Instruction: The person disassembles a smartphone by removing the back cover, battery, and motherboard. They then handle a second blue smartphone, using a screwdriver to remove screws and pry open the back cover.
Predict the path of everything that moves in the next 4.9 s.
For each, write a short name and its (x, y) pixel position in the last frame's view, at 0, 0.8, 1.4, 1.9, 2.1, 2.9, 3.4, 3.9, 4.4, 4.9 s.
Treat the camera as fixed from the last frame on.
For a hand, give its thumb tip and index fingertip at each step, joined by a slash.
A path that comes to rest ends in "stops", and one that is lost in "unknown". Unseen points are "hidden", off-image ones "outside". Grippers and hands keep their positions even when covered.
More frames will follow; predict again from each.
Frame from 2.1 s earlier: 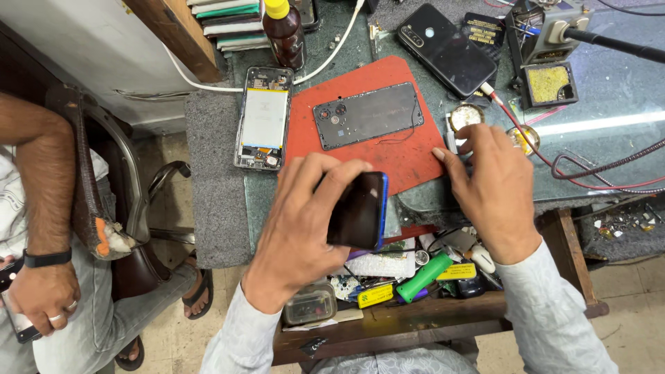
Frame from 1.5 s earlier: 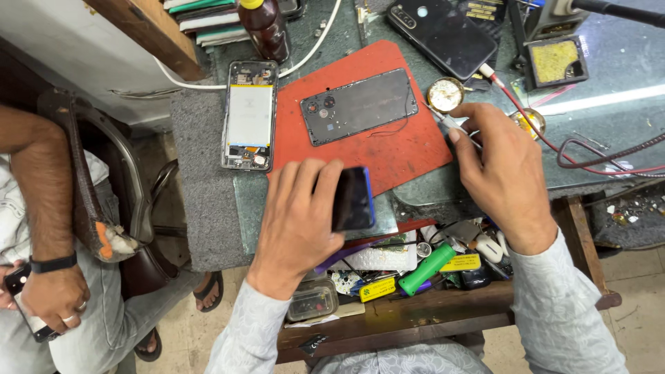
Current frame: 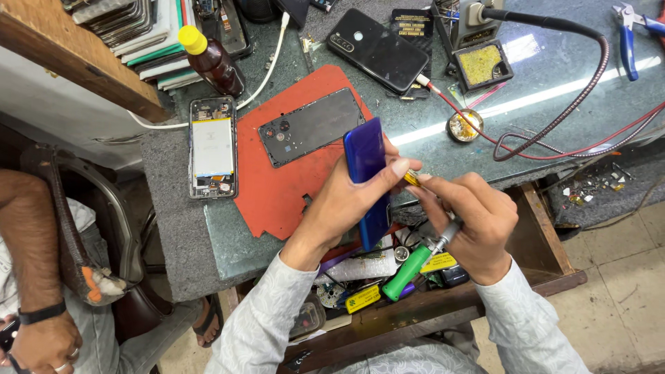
blue smartphone: (368, 184) (263, 211) (267, 204) (267, 206) stops
silver precision screwdriver: (447, 233) (351, 176) (346, 176) (346, 176) (341, 178) (334, 175) (337, 178) (337, 181) stops
round tin lid with white residue: (412, 179) (443, 148) stops
left hand: (402, 160)/(400, 155) (278, 222)/(283, 170) (280, 211)/(284, 167) (283, 214)/(286, 169) (281, 216)/(285, 168) (283, 218)/(285, 169) (288, 219)/(286, 169) stops
right hand: (418, 188)/(427, 177) (366, 175)/(352, 165) (350, 182)/(338, 173) (351, 182)/(335, 173) (343, 183)/(349, 173) (341, 189)/(339, 170) (344, 182)/(343, 169) (349, 187)/(338, 159) (346, 188)/(335, 163) (351, 190)/(339, 173)

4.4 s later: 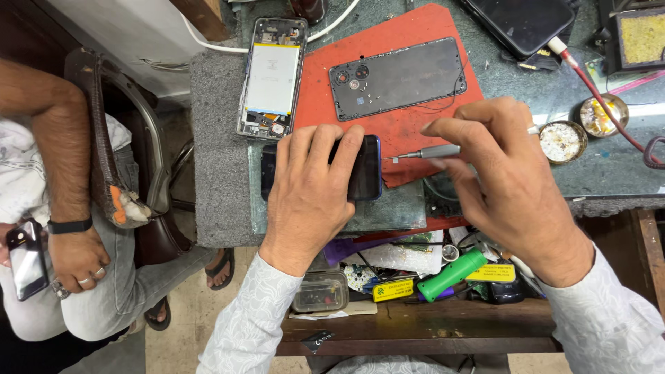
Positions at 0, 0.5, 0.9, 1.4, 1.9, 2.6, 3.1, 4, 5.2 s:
silver precision screwdriver: (436, 152) (437, 155) (429, 159) stops
right hand: (434, 165)/(434, 127) (439, 169)/(434, 143) (425, 166)/(424, 148) (434, 167)/(429, 156) (435, 170)/(427, 159) (419, 165)/(436, 159) (430, 172)/(427, 155) (423, 172)/(431, 156) (425, 175)/(419, 142)

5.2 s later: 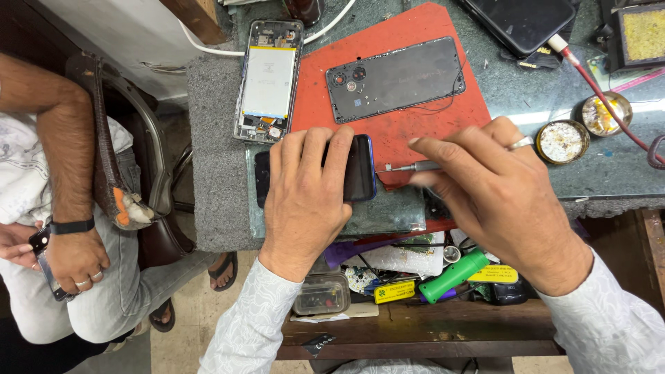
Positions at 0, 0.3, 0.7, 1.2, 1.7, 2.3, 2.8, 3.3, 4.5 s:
blue smartphone: (315, 172) (314, 173) (314, 172) (314, 174) (319, 199) (390, 136) (343, 115) (345, 123) (360, 142)
silver precision screwdriver: (424, 166) (436, 165) (419, 178) (490, 123) (497, 116) stops
left hand: (333, 186)/(345, 131) (331, 188)/(345, 131) (335, 186)/(345, 129) (332, 186)/(344, 132) (349, 192)/(365, 164) (371, 128)/(385, 57) (361, 110)/(283, 49) (366, 122)/(281, 61) (373, 167)/(312, 59)
right hand: (424, 178)/(416, 145) (433, 174)/(420, 155) (411, 188)/(409, 165) (477, 123)/(487, 110) (498, 115)/(517, 96) (434, 176)/(429, 165) (412, 179)/(401, 139) (429, 187)/(407, 148) (414, 192)/(407, 156)

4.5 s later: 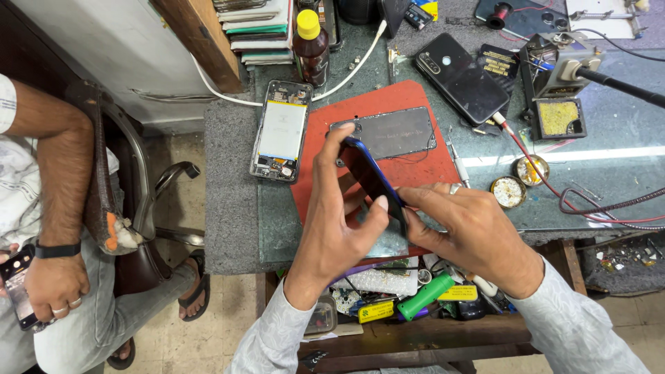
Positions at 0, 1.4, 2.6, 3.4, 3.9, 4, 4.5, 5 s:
blue smartphone: (372, 183) (410, 200) (381, 198) (358, 188) (357, 188) (359, 189) (360, 189) (366, 186)
left hand: (383, 202)/(345, 125) (414, 228)/(417, 178) (371, 191)/(336, 144) (377, 192)/(322, 135) (382, 192)/(328, 133) (385, 194)/(329, 134) (389, 197)/(338, 137) (396, 220)/(368, 149)
right hand: (408, 221)/(405, 194) (453, 225)/(442, 191) (437, 238)/(440, 226) (411, 238)/(398, 213) (408, 236)/(397, 215) (407, 237)/(399, 219) (401, 232)/(397, 215) (395, 207)/(392, 182)

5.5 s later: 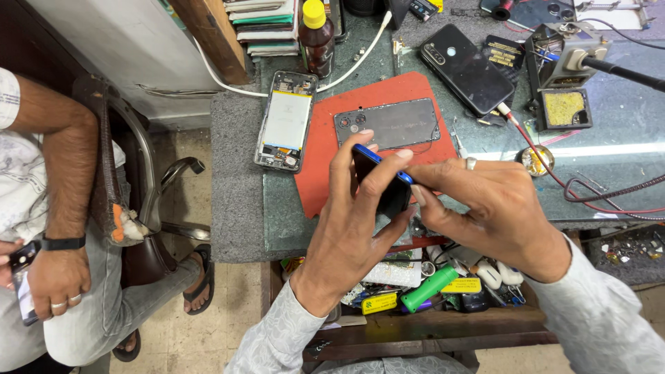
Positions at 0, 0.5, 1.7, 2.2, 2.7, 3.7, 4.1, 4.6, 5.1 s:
blue smartphone: (381, 181) (425, 205) (362, 192) (366, 189) (361, 188) (375, 181) (369, 179) (397, 191) (400, 187)
left hand: (413, 211)/(404, 153) (427, 232)/(435, 184) (356, 188)/(319, 138) (383, 210)/(330, 139) (368, 201)/(314, 130) (384, 196)/(337, 128) (370, 194)/(349, 143) (408, 212)/(388, 173) (404, 203)/(395, 175)
right hand: (420, 189)/(414, 172) (465, 228)/(443, 199) (417, 234)/(417, 218) (413, 238)/(405, 216) (416, 235)/(398, 196) (421, 219)/(409, 178) (415, 227)/(394, 179) (348, 193)/(371, 136) (353, 196)/(361, 142)

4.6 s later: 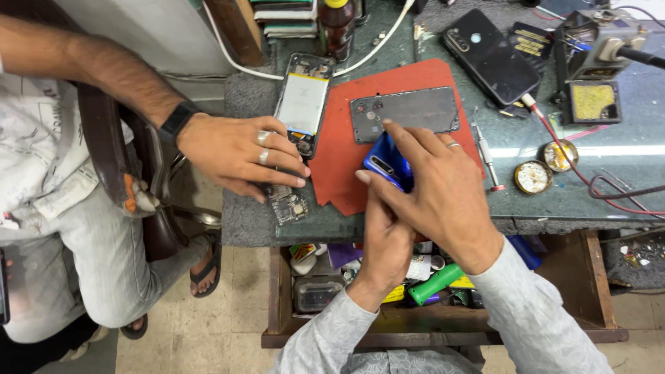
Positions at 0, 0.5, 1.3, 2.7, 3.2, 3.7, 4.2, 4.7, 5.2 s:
blue smartphone: (414, 181) (416, 176) (420, 182) (489, 67) hidden hidden (431, 192) (431, 192) (426, 188)
small SIM card tray: hidden hidden hidden hidden hidden hidden (422, 146) (419, 105) (407, 111)
left hand: (422, 203)/(403, 163) (419, 194)/(410, 165) (421, 197)/(403, 155) (477, 114)/(450, 53) unknown
right hand: (363, 180)/(390, 121) (369, 183)/(380, 128) (380, 196)/(383, 135) (437, 83)/outside unknown

